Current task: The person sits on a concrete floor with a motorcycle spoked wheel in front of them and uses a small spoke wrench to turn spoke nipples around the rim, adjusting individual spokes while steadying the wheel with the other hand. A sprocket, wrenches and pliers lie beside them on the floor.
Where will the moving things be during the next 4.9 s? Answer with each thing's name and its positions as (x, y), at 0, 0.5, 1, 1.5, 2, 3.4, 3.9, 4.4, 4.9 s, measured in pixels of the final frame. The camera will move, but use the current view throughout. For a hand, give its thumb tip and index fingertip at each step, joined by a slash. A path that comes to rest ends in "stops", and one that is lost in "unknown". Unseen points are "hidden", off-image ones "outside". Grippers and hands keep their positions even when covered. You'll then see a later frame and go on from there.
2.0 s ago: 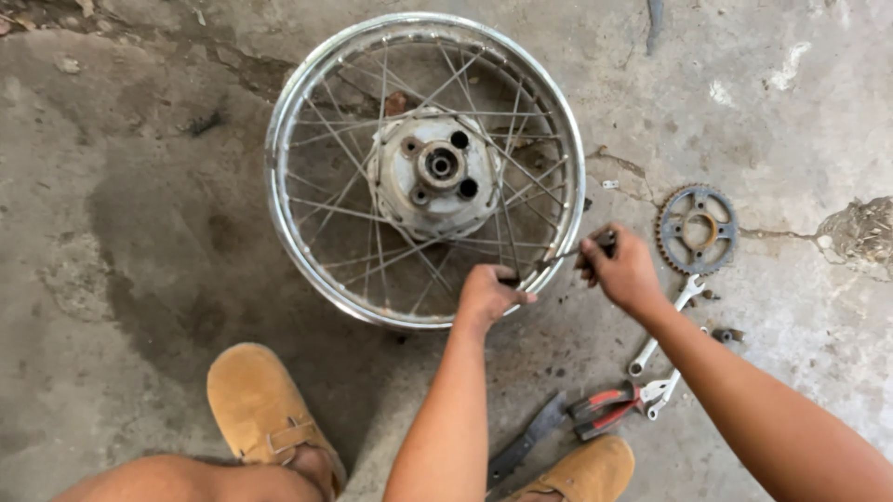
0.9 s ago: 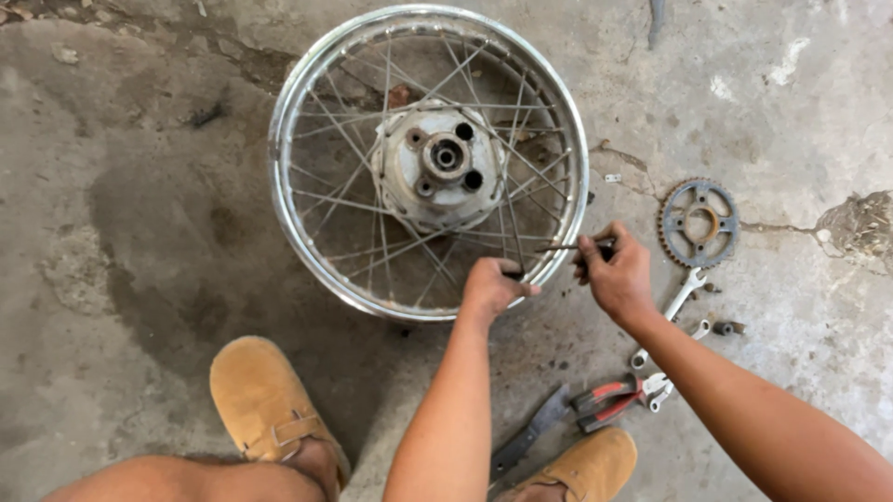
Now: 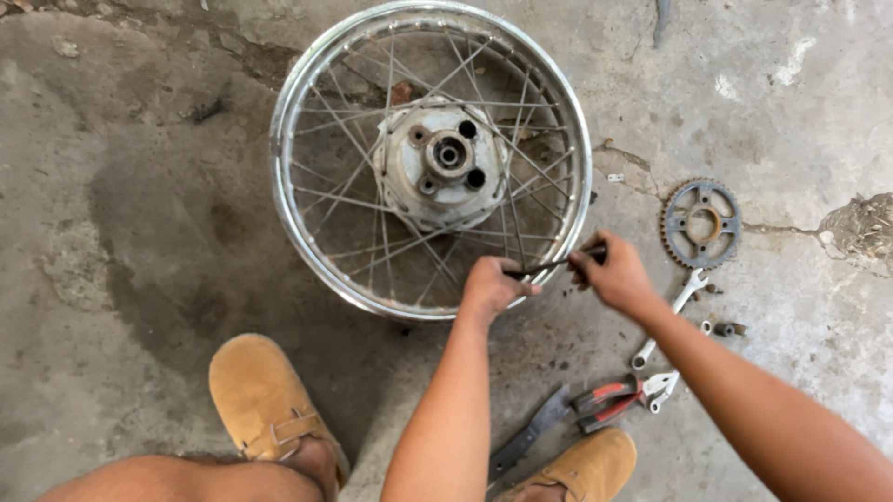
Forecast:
small dark spoke wrench: (567, 259) (543, 270) (556, 263) (553, 263) (552, 269) (560, 279) (540, 290) (532, 290) (572, 253)
right hand: (571, 255)/(581, 255) (543, 267)/(562, 267) (565, 254)/(574, 260) (556, 260)/(567, 263) (550, 262)/(568, 272) (555, 283)/(568, 280) (539, 307)/(548, 306) (534, 315)/(538, 311) (582, 247)/(591, 253)

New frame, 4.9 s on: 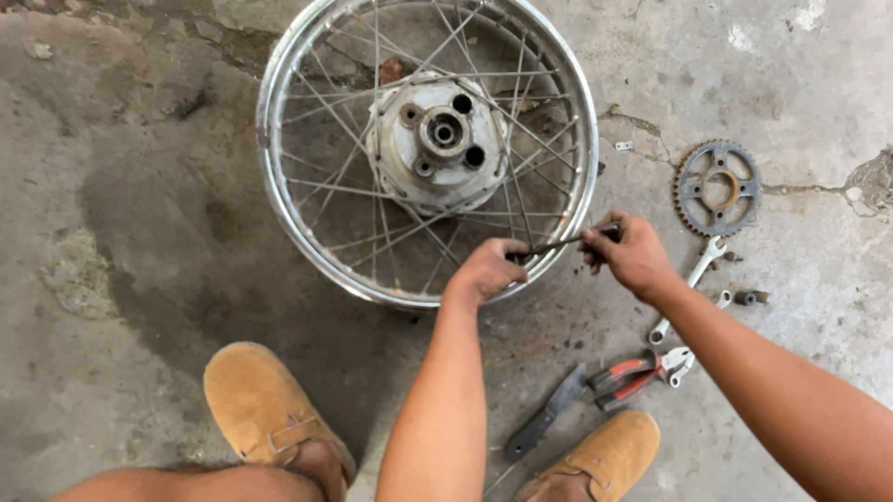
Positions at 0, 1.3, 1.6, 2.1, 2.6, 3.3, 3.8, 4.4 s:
chrome spoked motorcycle wheel: (428, 141) (424, 140) (420, 139) (423, 140) (422, 141) (415, 142) stops
small dark spoke wrench: (573, 238) (561, 242) (566, 224) (546, 268) (532, 277) (550, 244) (530, 272) (546, 252)
right hand: (583, 232)/(593, 237) (567, 235)/(577, 241) (577, 207)/(581, 211) (538, 280)/(557, 276) (537, 302)/(541, 300) (563, 249)/(561, 235) (529, 289)/(540, 271) (547, 254)/(570, 255)

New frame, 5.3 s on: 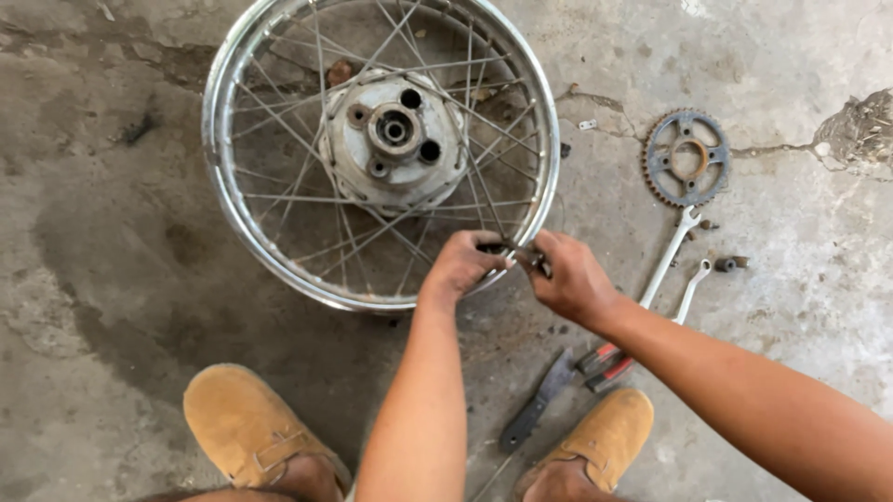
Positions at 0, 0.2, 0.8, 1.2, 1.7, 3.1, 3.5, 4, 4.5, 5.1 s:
small dark spoke wrench: (525, 254) (520, 266) (551, 208) (534, 221) (550, 209) (550, 187) (540, 218) (552, 189) (538, 230) (543, 225)
left hand: (513, 266)/(505, 241) (514, 263)/(504, 239) (511, 242)/(504, 236) (483, 251)/(470, 263) (434, 233)/(409, 238) (508, 217)/(507, 199) stops
right hand: (519, 265)/(534, 256) (525, 279)/(530, 271) (565, 194)/(574, 202) (539, 211)/(551, 212) (546, 201)/(565, 203) (557, 175)/(563, 175) (534, 223)/(549, 218) (558, 181)/(570, 185) (537, 244)/(545, 233) (538, 236)/(554, 227)

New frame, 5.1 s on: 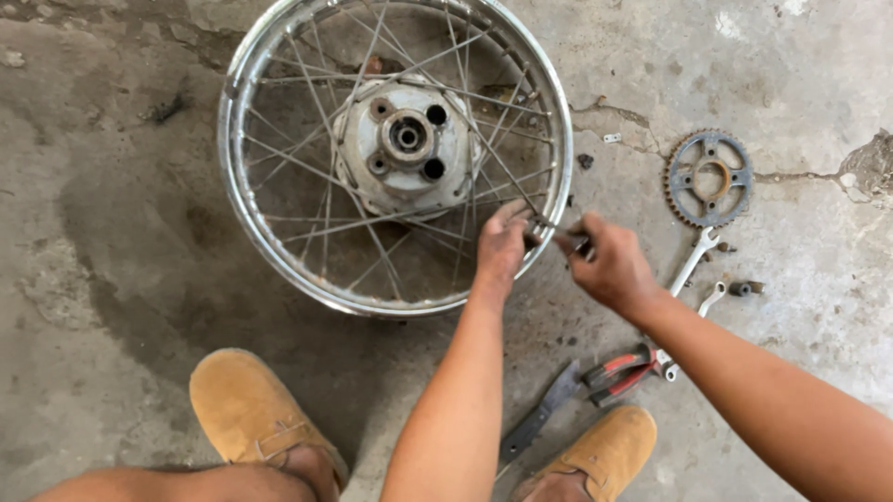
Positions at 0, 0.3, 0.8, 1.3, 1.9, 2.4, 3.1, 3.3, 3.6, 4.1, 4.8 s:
small dark spoke wrench: (564, 233) (544, 254) (545, 257) (538, 253) (542, 249) (575, 198) (556, 249) (557, 250) (548, 254) (537, 251) (541, 249)
right hand: (558, 244)/(575, 236) (548, 272)/(557, 268) (553, 282)/(556, 269) (545, 280)/(545, 265) (544, 269)/(551, 255) (586, 191)/(596, 186) (558, 268)/(564, 260) (557, 265)/(564, 257) (550, 272)/(561, 269) (527, 271)/(535, 275) (536, 267)/(549, 262)

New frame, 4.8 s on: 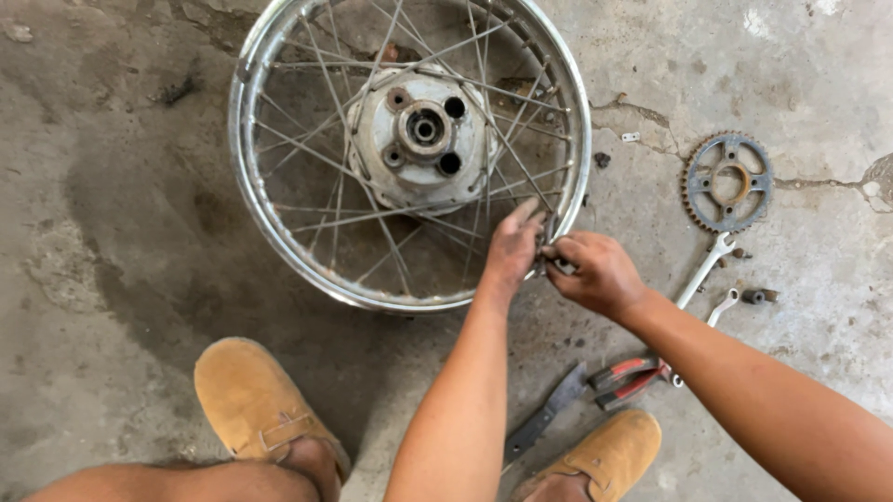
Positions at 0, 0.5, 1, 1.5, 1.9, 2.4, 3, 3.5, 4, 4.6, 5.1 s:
small dark spoke wrench: (548, 244) (605, 200) (587, 223) (582, 225) (574, 202) (594, 189) (567, 238) (547, 248) (590, 194) (546, 247) (585, 203)
right hand: (542, 262)/(556, 257) (618, 196)/(628, 196) (593, 231)/(604, 230) (579, 233)/(596, 231) (570, 196)/(579, 190) (603, 172)/(599, 183) (554, 239)/(556, 229) (555, 263)/(545, 251) (593, 193)/(593, 190) (548, 261)/(554, 261) (587, 214)/(588, 200)

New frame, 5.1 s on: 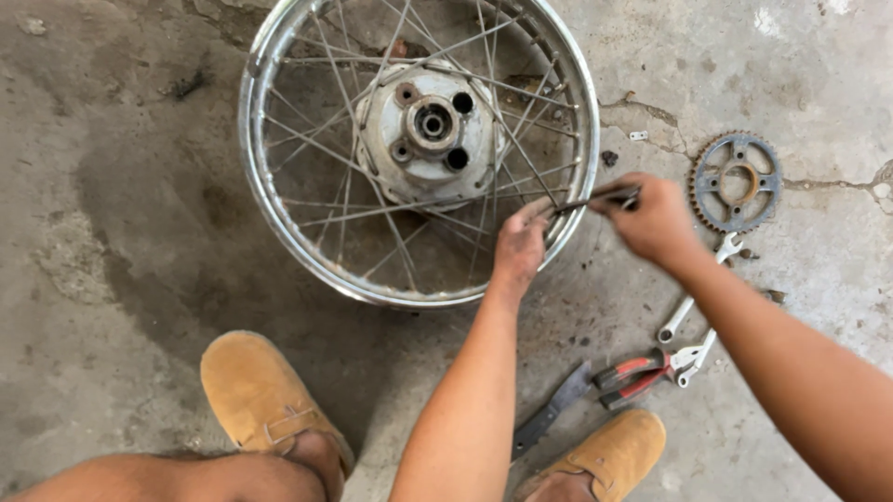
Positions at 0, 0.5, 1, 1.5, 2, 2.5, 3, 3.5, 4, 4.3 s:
small dark spoke wrench: (594, 199) (566, 234) (599, 177) (570, 224) (587, 195) (576, 212) (597, 199) (600, 180) (582, 202) (597, 178)
right hand: (595, 211)/(597, 196) (568, 247)/(573, 235) (600, 174)/(626, 171) (575, 232)/(564, 212) (589, 190)/(589, 187) (573, 214)/(570, 202) (597, 191)/(598, 193) (613, 164)/(610, 177) (569, 203)/(581, 197) (603, 169)/(605, 173)

